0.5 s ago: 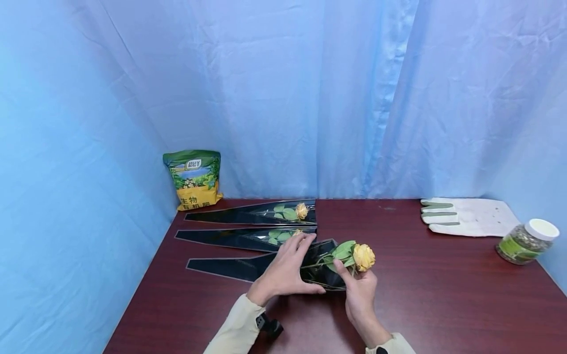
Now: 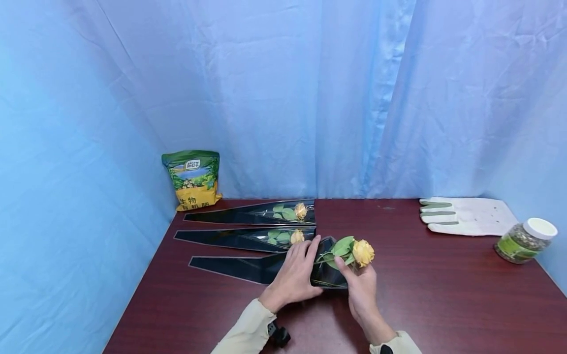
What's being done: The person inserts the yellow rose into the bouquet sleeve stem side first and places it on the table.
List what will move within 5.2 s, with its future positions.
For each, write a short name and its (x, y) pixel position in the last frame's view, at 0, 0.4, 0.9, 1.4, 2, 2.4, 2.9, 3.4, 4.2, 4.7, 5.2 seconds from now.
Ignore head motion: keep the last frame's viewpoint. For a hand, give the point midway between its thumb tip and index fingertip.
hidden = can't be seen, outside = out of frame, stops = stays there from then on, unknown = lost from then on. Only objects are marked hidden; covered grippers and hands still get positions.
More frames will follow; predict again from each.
yellow rose: (361, 253) (358, 248) (362, 253) (358, 256) (352, 260) (347, 260) (344, 262) (338, 265) (327, 261) (319, 264) (314, 267)
right hand: (345, 249) (357, 244) (365, 250) (363, 252) (358, 256) (355, 257) (351, 259) (347, 260) (339, 258) (329, 264) (322, 268)

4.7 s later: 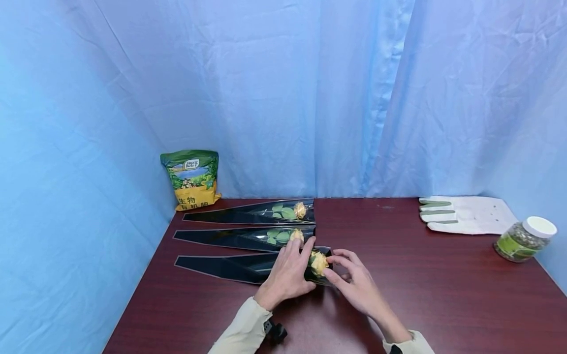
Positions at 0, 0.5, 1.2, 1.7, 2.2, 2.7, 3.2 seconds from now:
yellow rose: (318, 264) (314, 266) (308, 269) (301, 272) (296, 276) stops
black bouquet sleeve: (258, 268) (256, 269) (252, 271) (245, 272) (242, 273) stops
left hand: (320, 258) (319, 260) (315, 261) (307, 264) (304, 271) (298, 271) (297, 271)
right hand: (329, 264) (321, 268) (320, 265) (312, 281) (311, 284) (312, 286) (310, 281)

